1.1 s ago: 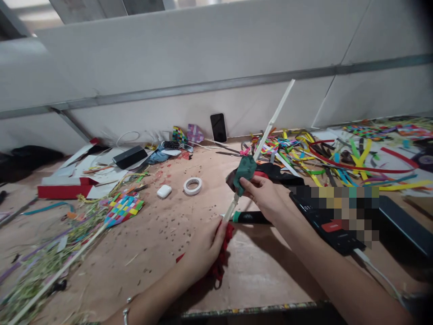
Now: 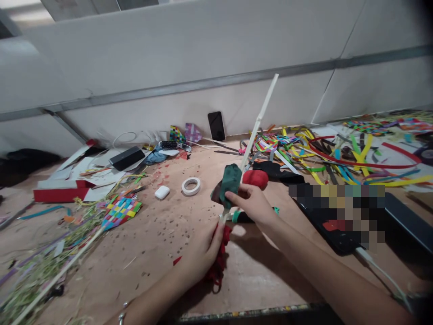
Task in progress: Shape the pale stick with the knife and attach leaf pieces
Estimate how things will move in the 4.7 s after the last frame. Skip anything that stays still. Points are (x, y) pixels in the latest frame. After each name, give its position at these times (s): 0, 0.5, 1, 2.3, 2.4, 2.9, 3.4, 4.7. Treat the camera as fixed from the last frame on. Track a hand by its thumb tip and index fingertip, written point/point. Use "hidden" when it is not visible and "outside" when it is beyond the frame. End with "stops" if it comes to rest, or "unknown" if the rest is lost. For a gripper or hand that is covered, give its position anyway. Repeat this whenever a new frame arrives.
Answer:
long pale bamboo stick: (248, 152) (239, 154) (259, 157) (268, 150) (250, 148) (240, 148) (238, 153) (255, 153)
green and brown sandpaper piece: (229, 185) (220, 195) (253, 168) (248, 170) (241, 182) (248, 173) (238, 185) (235, 184)
left hand: (226, 226)/(227, 239) (218, 219)/(224, 228) (229, 231)/(228, 249) (216, 219)/(221, 227) (214, 217)/(219, 223) (216, 220)/(222, 229) (214, 218)/(220, 217) (222, 228)/(228, 237)
right hand: (229, 191)/(227, 191) (218, 205)/(216, 203) (246, 175)/(243, 176) (240, 180)/(238, 183) (232, 188)/(232, 190) (242, 178)/(240, 180) (231, 198)/(229, 190) (229, 196)/(226, 196)

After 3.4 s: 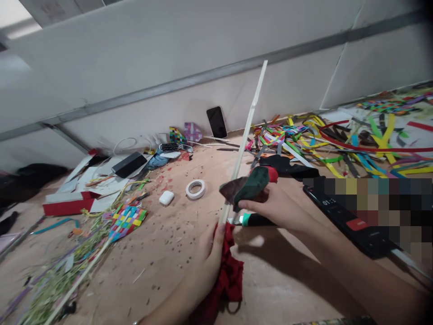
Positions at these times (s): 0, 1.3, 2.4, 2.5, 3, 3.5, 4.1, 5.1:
long pale bamboo stick: (242, 150) (261, 149) (274, 147) (266, 148) (274, 150) (266, 149) (263, 153) (268, 147)
green and brown sandpaper piece: (246, 187) (242, 185) (262, 171) (242, 184) (262, 168) (243, 184) (248, 179) (241, 186)
left hand: (222, 225)/(229, 222) (232, 236)/(239, 243) (233, 236)/(238, 251) (232, 234)/(238, 246) (234, 236)/(237, 253) (225, 227)/(233, 234) (233, 234)/(239, 243) (226, 230)/(234, 235)
right hand: (239, 202)/(237, 192) (237, 201)/(233, 199) (250, 182)/(248, 183) (241, 195)/(238, 193) (254, 177)/(251, 179) (234, 200)/(231, 198) (242, 190)/(241, 190) (233, 202)/(232, 202)

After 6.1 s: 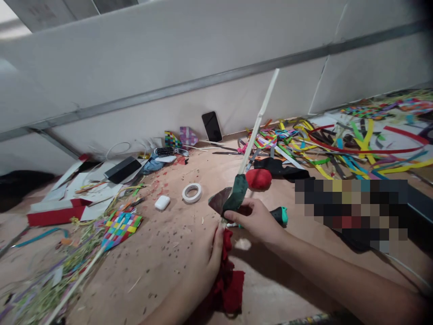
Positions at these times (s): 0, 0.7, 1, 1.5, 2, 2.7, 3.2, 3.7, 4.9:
long pale bamboo stick: (248, 152) (259, 156) (260, 159) (264, 154) (255, 155) (252, 153) (260, 153) (260, 157) (251, 151)
green and brown sandpaper piece: (231, 197) (240, 183) (240, 184) (242, 183) (238, 193) (230, 199) (251, 178) (244, 183) (232, 189)
left hand: (222, 230)/(230, 235) (227, 235)/(232, 250) (222, 232)/(227, 248) (217, 226)/(222, 243) (221, 229)/(227, 236) (223, 230)/(227, 241) (226, 232)/(230, 247) stops
right hand: (222, 217)/(221, 213) (232, 200)/(231, 200) (232, 200)/(231, 201) (233, 199)/(232, 201) (228, 207)/(227, 208) (224, 216)/(221, 215) (236, 192)/(232, 193) (232, 199)/(232, 199) (231, 203)/(228, 200)

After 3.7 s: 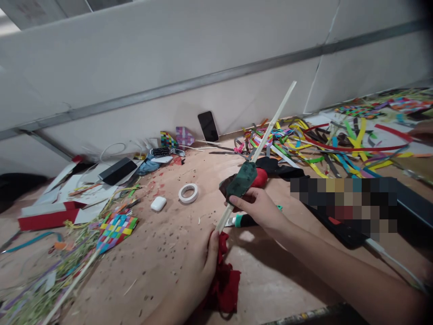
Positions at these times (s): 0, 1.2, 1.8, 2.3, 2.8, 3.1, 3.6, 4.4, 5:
long pale bamboo stick: (256, 156) (247, 151) (237, 152) (235, 153) (235, 160) (237, 155) (232, 153) (235, 157) (236, 156)
green and brown sandpaper piece: (239, 182) (228, 189) (224, 194) (223, 193) (224, 192) (226, 193) (223, 197) (222, 194) (223, 192)
left hand: (218, 232)/(223, 247) (221, 231)/(225, 248) (225, 234)/(231, 248) (225, 234)/(229, 251) (222, 234)/(231, 246) (222, 233)/(230, 242) (223, 233)/(230, 244) (225, 233)/(232, 245) (222, 229)/(232, 236)
right hand: (228, 198)/(228, 199) (226, 203)/(224, 200) (222, 207)/(220, 206) (223, 206)/(223, 206) (222, 206)/(225, 209) (223, 205)/(227, 211) (223, 205)/(223, 209) (222, 206)/(227, 211) (224, 202)/(230, 211)

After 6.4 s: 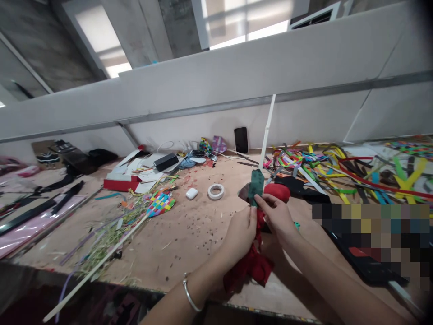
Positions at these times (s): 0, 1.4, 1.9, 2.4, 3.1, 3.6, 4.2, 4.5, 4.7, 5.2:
long pale bamboo stick: (262, 157) (279, 162) (261, 149) (280, 155) (262, 159) (248, 157) (241, 149) (248, 148) (248, 148) (264, 146)
green and brown sandpaper piece: (254, 188) (278, 175) (266, 188) (254, 187) (259, 189) (252, 194) stops
black and teal utility knife: (267, 227) (267, 227) (267, 227) (267, 227) (267, 227) (267, 222) (269, 190) (263, 193) (263, 192) (280, 180)
red cloth: (250, 264) (252, 272) (238, 241) (243, 242) (237, 244) stops
left hand: (255, 207)/(259, 221) (260, 219)/(260, 236) (245, 199)/(246, 214) (251, 213)/(251, 227) (246, 207)/(245, 221) (239, 202)/(242, 212) (233, 200)/(238, 209) (236, 202)/(240, 213) (237, 202)/(240, 214) (243, 208)/(245, 221)
right hand: (254, 197)/(255, 202) (275, 182)/(276, 185) (270, 183)/(268, 178) (253, 199)/(251, 197) (272, 186)/(268, 187) (265, 219)/(265, 218) (267, 199)/(264, 185) (264, 201)/(260, 188) (266, 201)/(261, 187) (278, 189)/(277, 174)

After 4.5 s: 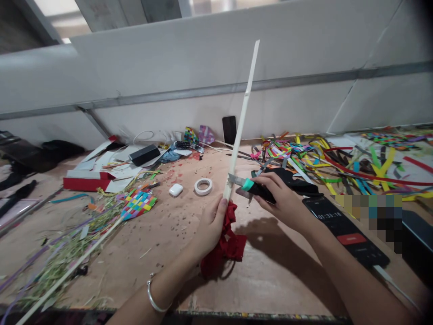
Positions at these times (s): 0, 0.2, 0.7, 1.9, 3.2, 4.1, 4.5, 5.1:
long pale bamboo stick: (239, 137) (239, 137) (257, 135) (242, 137) (244, 161) (271, 142) (278, 133) (269, 144)
green and brown sandpaper piece: (245, 193) (245, 193) (245, 193) (245, 193) (249, 173) (247, 174) (244, 176) (241, 179)
black and teal utility knife: (256, 188) (256, 187) (274, 173) (258, 187) (256, 221) stops
red cloth: (225, 246) (225, 246) (228, 248) (228, 248) (230, 252) (235, 251) (238, 250) (239, 253)
left hand: (227, 199)/(230, 211) (227, 200)/(231, 212) (234, 206)/(236, 220) (231, 205)/(234, 219) (236, 206)/(238, 219) (242, 215)/(241, 227) (243, 217)/(243, 229) (244, 219)/(245, 229)
right hand: (257, 197)/(252, 182) (258, 196)/(254, 181) (271, 183)/(270, 166) (264, 191)/(259, 176) (257, 184)/(260, 189) (264, 181)/(259, 181) (258, 194)/(256, 185) (251, 194)/(254, 188)

